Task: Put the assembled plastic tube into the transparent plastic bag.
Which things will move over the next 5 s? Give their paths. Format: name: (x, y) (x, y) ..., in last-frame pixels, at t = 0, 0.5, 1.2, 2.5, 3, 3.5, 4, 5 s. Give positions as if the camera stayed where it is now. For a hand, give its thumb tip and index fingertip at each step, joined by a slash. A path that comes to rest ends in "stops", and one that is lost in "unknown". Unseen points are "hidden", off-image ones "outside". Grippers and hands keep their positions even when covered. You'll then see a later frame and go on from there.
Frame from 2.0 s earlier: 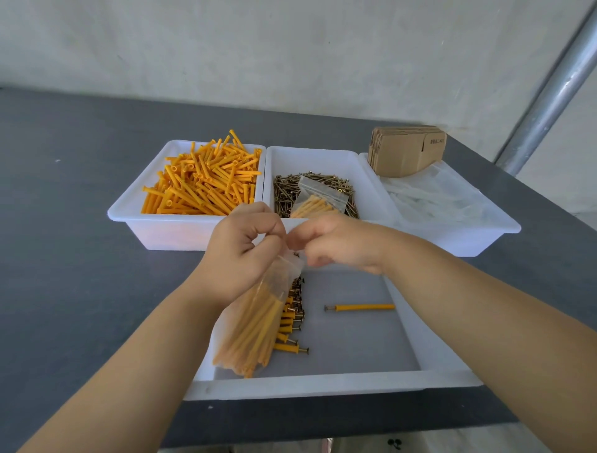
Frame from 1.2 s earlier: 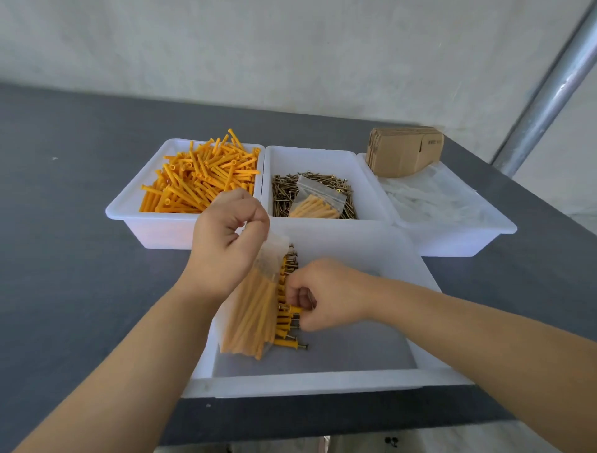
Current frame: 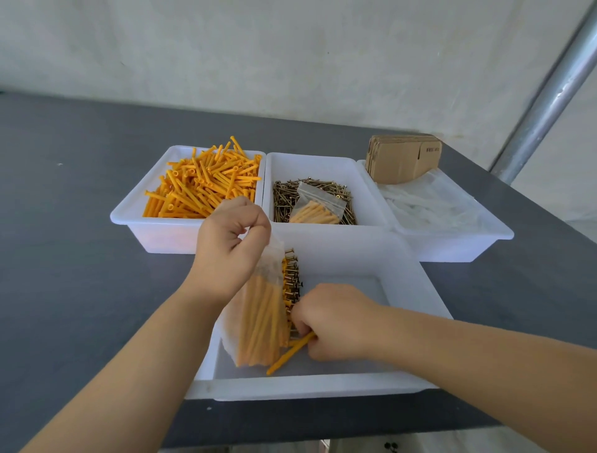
clear zip bag of yellow tubes: (256, 306) (273, 304) (261, 306) (261, 305) (259, 302) (324, 265) (362, 260) (336, 260)
yellow tubes with screws: (292, 353) (322, 310) (327, 285) hidden hidden hidden hidden hidden
left hand: (259, 227)/(265, 243) (262, 226)/(269, 241) (266, 231)/(270, 246) (269, 230)/(279, 245) (260, 230)/(271, 244) (304, 238)/(308, 240) (343, 243)/(341, 233) (342, 239)/(337, 218)
right hand: (311, 340)/(313, 337) (338, 310)/(325, 307) (344, 270)/(325, 272) (288, 236)/(273, 236) (296, 248)/(287, 247) (359, 236)/(357, 233) (387, 233)/(390, 226) (356, 228)/(354, 227)

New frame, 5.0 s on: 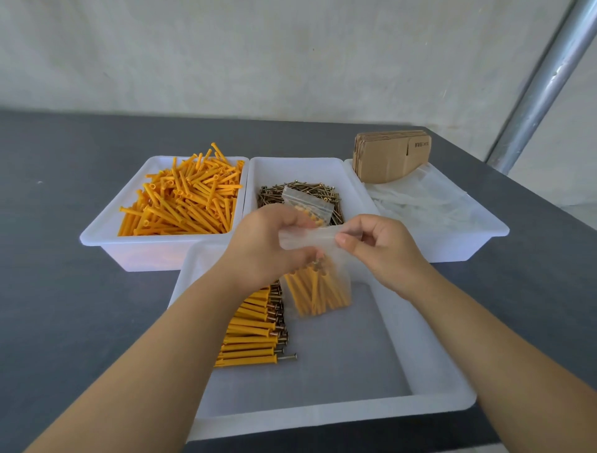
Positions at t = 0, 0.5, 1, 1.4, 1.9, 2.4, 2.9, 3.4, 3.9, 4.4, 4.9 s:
clear zip bag of yellow tubes: (317, 273) (318, 273) (321, 274) (321, 276) (317, 271) (316, 271) (320, 271) (320, 267) (301, 190) (297, 208) (303, 208)
left hand: (321, 250)/(315, 227) (320, 233)/(317, 236) (322, 232)/(324, 234) (328, 232)/(326, 234) (309, 233)/(309, 235) (302, 237)/(301, 238) (288, 238)/(281, 241) (302, 231)/(313, 238) (250, 192)/(239, 187) (250, 201)/(248, 188) (257, 212)/(264, 210)
right hand: (338, 236)/(336, 236) (336, 238)/(334, 236) (340, 238)/(341, 232) (337, 242)/(338, 242) (338, 241)/(339, 239) (342, 239)/(342, 243) (346, 237)/(345, 239) (349, 231)/(345, 229) (307, 193)/(301, 196) (324, 201)/(337, 195) (383, 198)/(392, 207)

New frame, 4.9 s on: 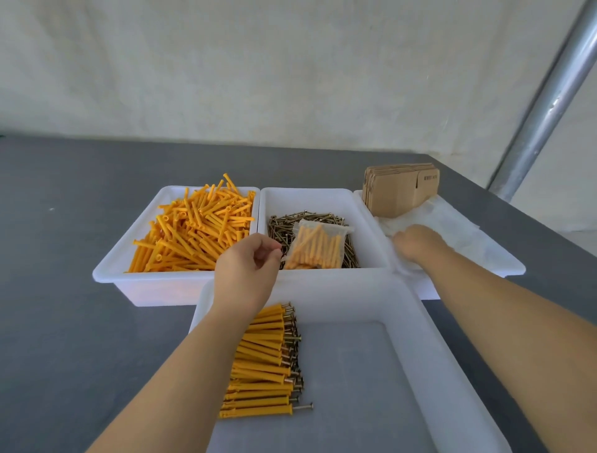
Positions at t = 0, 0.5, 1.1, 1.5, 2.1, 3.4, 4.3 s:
clear zip bag: hidden (416, 230) (438, 193) (299, 274) (284, 370) (272, 414) (290, 421)
left hand: (273, 250)/(280, 248) (273, 251)/(281, 250) (279, 246)/(278, 241) (302, 249)/(271, 234) (280, 324)/(272, 286) (283, 379)/(269, 374) (294, 388)/(260, 396)
right hand: (395, 232)/(404, 241) (418, 243)/(423, 245) (438, 210)/(435, 213) (321, 316)/(322, 321) (312, 326)/(319, 296) (299, 371)/(305, 362) (280, 305)/(284, 303)

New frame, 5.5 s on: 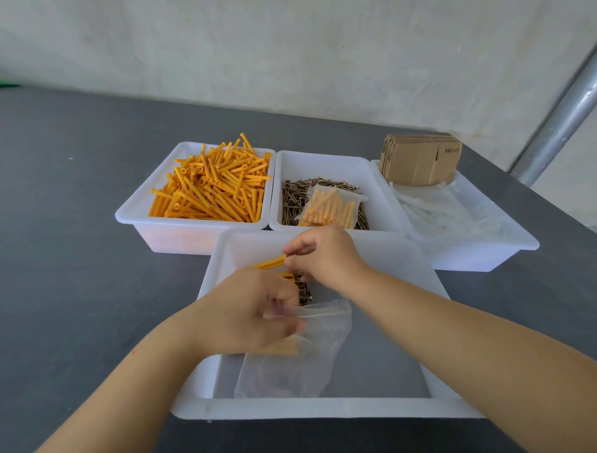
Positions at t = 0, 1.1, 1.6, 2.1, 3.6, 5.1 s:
clear zip bag: (297, 353) (298, 351) (292, 349) (294, 348) (288, 351) (284, 354)
yellow tubes with screws: (271, 263) (324, 336) (310, 343) (308, 344) hidden hidden
left hand: (303, 321)/(281, 328) (297, 320)/(302, 327) (298, 313)/(302, 316) (301, 317)/(299, 324) (297, 324)/(299, 325) (295, 322)/(295, 327)
right hand: (286, 260)/(282, 251) (329, 304)/(326, 307) (323, 311)/(318, 318) (290, 272)/(297, 282) (315, 306)/(300, 305) (273, 284)/(286, 287)

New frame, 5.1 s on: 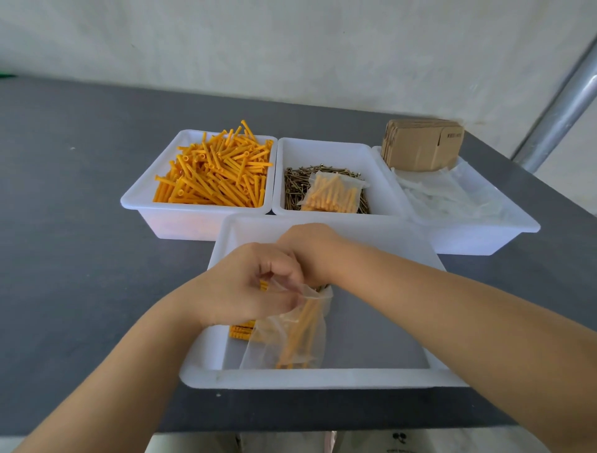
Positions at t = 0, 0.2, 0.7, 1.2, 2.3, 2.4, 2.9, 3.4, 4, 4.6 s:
clear zip bag: (289, 329) (288, 328) (288, 328) (288, 328) (276, 263) (279, 245) (264, 241) (288, 227) (323, 240) (373, 240)
yellow tubes with screws: hidden hidden hidden hidden hidden hidden hidden (281, 323) (420, 155) (388, 239)
left hand: (299, 300)/(300, 303) (300, 299)/(299, 303) (301, 299)/(300, 303) (297, 299)/(301, 302) (281, 229)/(279, 233) (279, 215)/(282, 214) (279, 199)/(282, 197) (296, 198)/(298, 198) (339, 212)/(340, 211) (396, 213)/(407, 209)
right hand: (277, 267)/(290, 269) (271, 267)/(284, 266) (279, 267)/(280, 267) (282, 263)/(296, 267) (380, 345)/(398, 330) (375, 346)/(389, 330) (291, 328)/(294, 311) (302, 315)/(309, 314) (459, 164)/(444, 149) (406, 218)/(391, 211)

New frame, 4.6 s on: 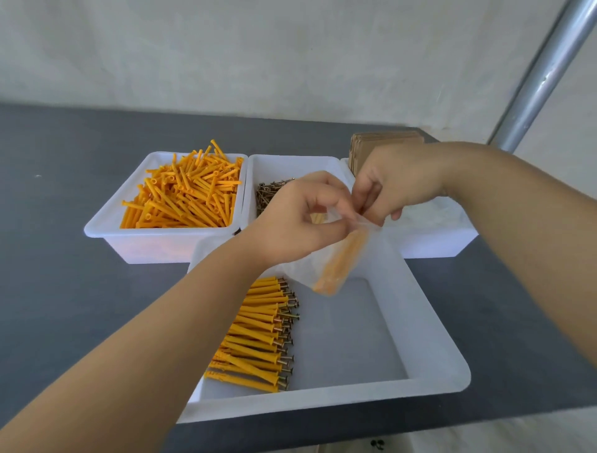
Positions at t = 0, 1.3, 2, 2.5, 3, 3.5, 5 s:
clear zip bag: (331, 254) (313, 271) (314, 270) (312, 258) (313, 273) (310, 271) (307, 257)
yellow tubes with screws: (244, 379) (236, 383) (241, 373) (284, 364) (345, 193) (316, 253) hidden
left hand: (350, 228)/(359, 223) (315, 240)/(318, 238) (315, 242)/(317, 241) (313, 241)/(314, 241) (319, 242)/(321, 239) (310, 237)/(315, 233) (292, 236)/(305, 234)
right hand: (362, 231)/(349, 225) (253, 377)/(276, 373) (258, 370)/(278, 356) (292, 336)/(290, 344) (357, 179)/(348, 174) (324, 208)/(316, 211) (261, 318)/(268, 303)

